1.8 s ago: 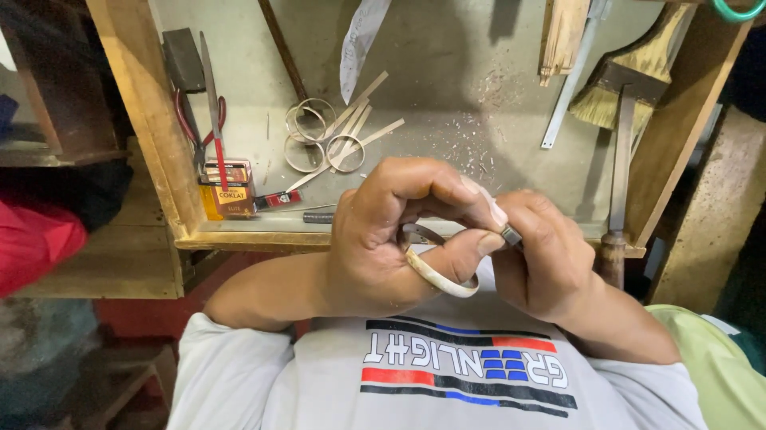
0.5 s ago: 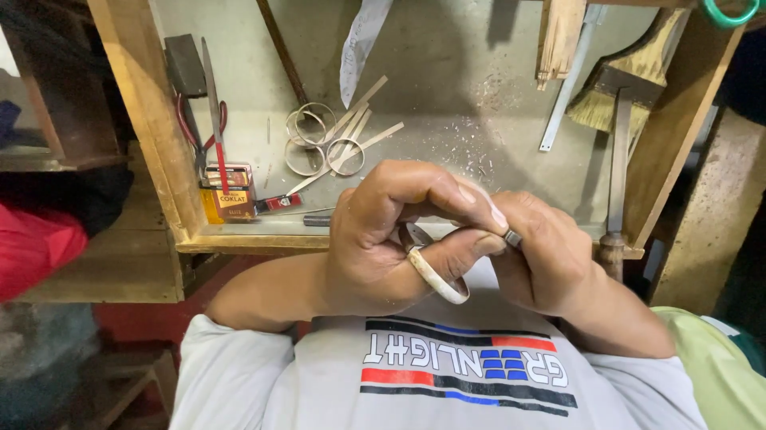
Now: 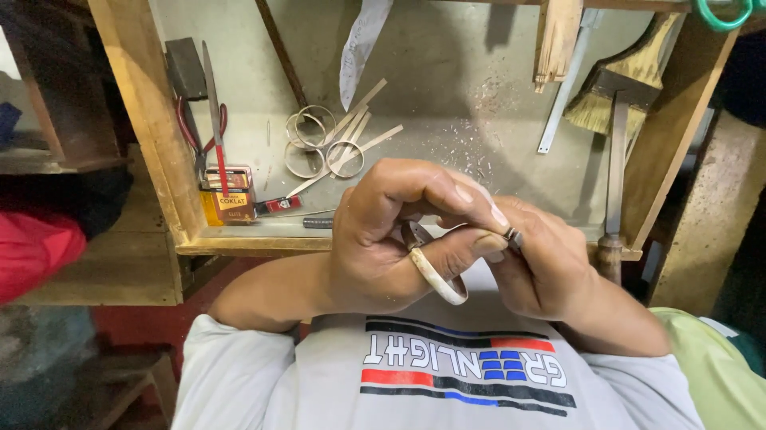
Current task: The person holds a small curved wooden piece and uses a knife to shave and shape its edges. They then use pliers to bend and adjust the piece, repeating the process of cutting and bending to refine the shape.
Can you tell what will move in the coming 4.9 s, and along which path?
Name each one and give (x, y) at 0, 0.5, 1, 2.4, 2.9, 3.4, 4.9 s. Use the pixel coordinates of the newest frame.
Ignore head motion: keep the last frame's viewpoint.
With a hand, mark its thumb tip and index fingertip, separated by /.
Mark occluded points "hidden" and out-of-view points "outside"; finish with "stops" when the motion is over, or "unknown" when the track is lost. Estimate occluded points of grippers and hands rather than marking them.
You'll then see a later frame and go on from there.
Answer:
red-handled flat pliers: (516, 240) (514, 237) (520, 229) (518, 229) (516, 235) (518, 226) (615, 226)
pale curved open bangle: (434, 274) (437, 271) (442, 259) (416, 272) (408, 274) (410, 269) (395, 247)
left hand: (492, 245)/(459, 203) (491, 244)/(453, 205) (492, 233)/(478, 191) (494, 222)/(499, 207) (492, 227)/(497, 220) (493, 221)/(495, 209) (494, 241)/(506, 228)
right hand: (497, 241)/(478, 216) (493, 236)/(485, 214) (497, 250)/(489, 254) (512, 245)/(507, 198) (502, 246)/(495, 204) (507, 241)/(497, 199) (520, 247)/(542, 219)

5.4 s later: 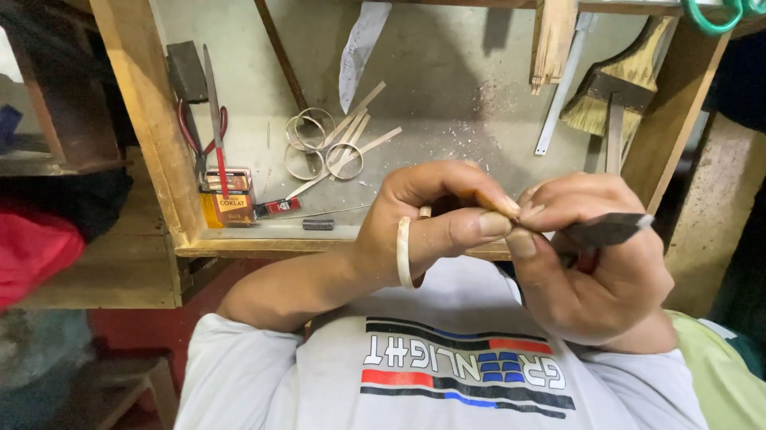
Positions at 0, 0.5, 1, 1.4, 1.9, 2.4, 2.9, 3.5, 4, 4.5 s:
red-handled flat pliers: (595, 233) (632, 22) (616, 19) (616, 194) (609, 190) (612, 196) (612, 200) (624, 220) stops
pale curved open bangle: (405, 248) (377, 215) (387, 243) (403, 277) (412, 284) (418, 300) (427, 311) (410, 287) (413, 288) (426, 299)
tiny metal strip: hidden hidden hidden (541, 223) (543, 227) (543, 235) (545, 238) (551, 238) stops
left hand: (496, 223)/(504, 212) (465, 178)/(474, 175) (490, 211)/(505, 216) (509, 229)/(526, 237) (517, 232)/(537, 241) (514, 242)/(530, 249) (517, 249)/(523, 256) (517, 235)/(533, 243) (519, 237)/(539, 247) (517, 242)/(531, 241)
right hand: (519, 232)/(536, 219) (607, 16)/(615, 34) (589, 21)/(589, 25) (546, 231)/(554, 205) (547, 235)/(549, 210) (539, 244)/(551, 219) (542, 252)/(552, 223) (539, 237)/(553, 218) (545, 241)/(556, 221) (546, 235)/(550, 220)

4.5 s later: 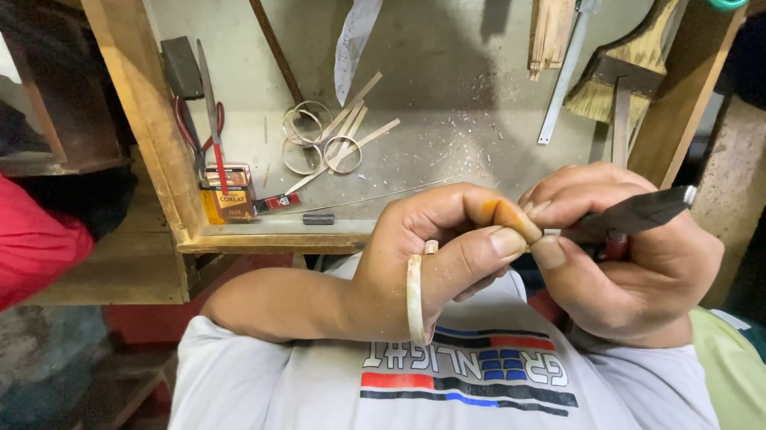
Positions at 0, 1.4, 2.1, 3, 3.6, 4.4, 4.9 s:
red-handled flat pliers: (622, 220) (621, 181) (620, 182) (621, 198) (626, 201) (630, 203) (626, 195)
pale curved open bangle: (415, 297) (409, 287) (402, 276) stops
left hand: (507, 238)/(524, 237) (508, 227)/(539, 222) (507, 222)/(538, 229) (504, 224)/(524, 237) (503, 223)/(522, 237) (505, 227)/(525, 233) (504, 222)/(529, 229)
right hand: (541, 230)/(546, 215) (547, 233)/(551, 203) (534, 222)/(546, 205) (529, 229)/(544, 207) (535, 226)/(549, 209) (536, 229)/(552, 213) (562, 224)/(548, 205)

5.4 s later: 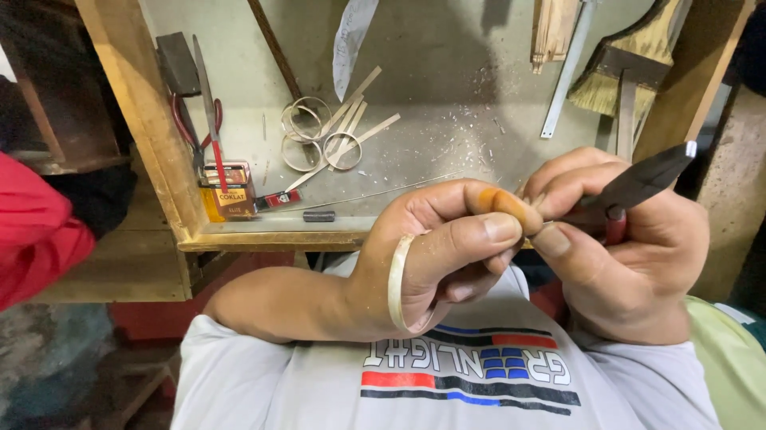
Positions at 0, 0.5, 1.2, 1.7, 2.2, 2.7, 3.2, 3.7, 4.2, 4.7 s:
red-handled flat pliers: (621, 197) (622, 208) (622, 207) (626, 212) (627, 201) (621, 196) (622, 197) (617, 190) (619, 191) (622, 195)
pale curved open bangle: (399, 282) (408, 291) (413, 301) (418, 301) (400, 277) (399, 276) (402, 280) stops
left hand: (506, 224)/(530, 226) (510, 229)/(527, 236) (508, 239)/(527, 241) (511, 241)/(530, 238) (508, 217)/(530, 228) stops
right hand: (542, 227)/(551, 207) (535, 228)/(549, 217) (540, 239)/(546, 217) (541, 239)/(550, 218) (544, 217)/(557, 206) (534, 215)/(549, 205) (536, 217)/(551, 206) (539, 204)/(551, 201) (541, 215)/(548, 202) (541, 205)/(548, 200)

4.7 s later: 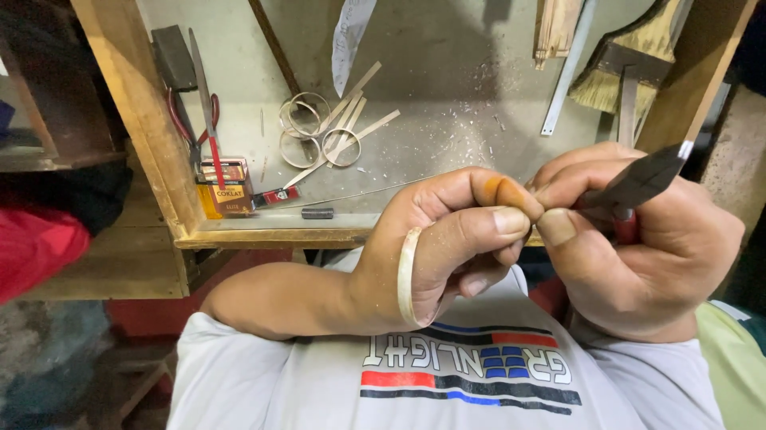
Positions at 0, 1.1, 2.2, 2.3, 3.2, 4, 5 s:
red-handled flat pliers: (627, 193) (576, 160) (565, 164) (566, 163) (574, 178) (581, 180) (575, 182)
pale curved open bangle: (407, 277) (387, 283) (391, 294) (391, 293) (398, 298) (391, 288) (382, 279)
tiny metal strip: hidden (524, 213) (515, 213) (516, 213) (509, 217) hidden hidden
left hand: (513, 219)/(530, 220) (499, 232)/(517, 240) (482, 238)/(494, 235) (483, 236)/(494, 236) (487, 236)/(500, 232) (492, 228)/(507, 236) (482, 217)/(499, 226)
right hand: (544, 203)/(552, 198) (525, 222)/(527, 204) (500, 226)/(520, 206) (503, 225)/(522, 205) (508, 233)/(521, 199) (519, 233)/(522, 196) (510, 214)/(513, 192)

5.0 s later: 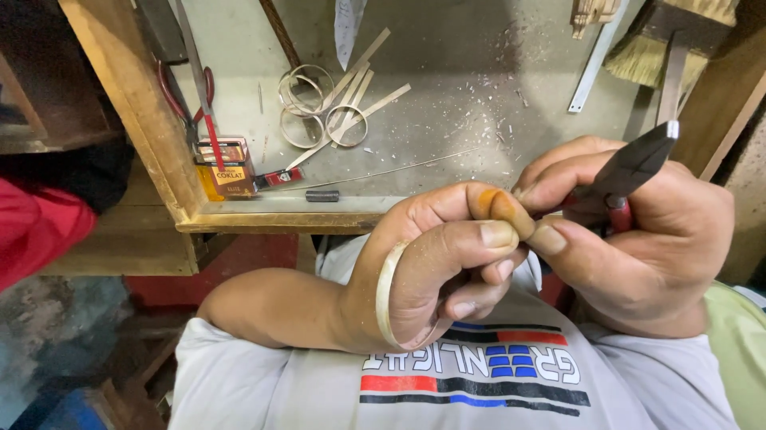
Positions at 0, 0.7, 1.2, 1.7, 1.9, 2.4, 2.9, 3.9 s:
red-handled flat pliers: (616, 186) (602, 207) (602, 204) (606, 199) (608, 199) (607, 160) (667, 99) hidden
pale curved open bangle: (387, 296) (389, 295) (391, 289) (388, 290) (385, 289) (405, 233) (388, 215) (392, 205)
left hand: (504, 230)/(523, 240) (494, 224)/(514, 225) (497, 222)/(512, 226) (498, 224)/(516, 226) (496, 222)/(514, 227) (485, 186)/(469, 193) (442, 150)/(443, 179) (438, 141)/(441, 137)
right hand: (535, 221)/(539, 194) (525, 214)/(525, 191) (530, 203)/(523, 188) (528, 215)/(528, 189) (533, 222)/(532, 191) (572, 169)/(549, 160) (628, 107)/(615, 93) unknown

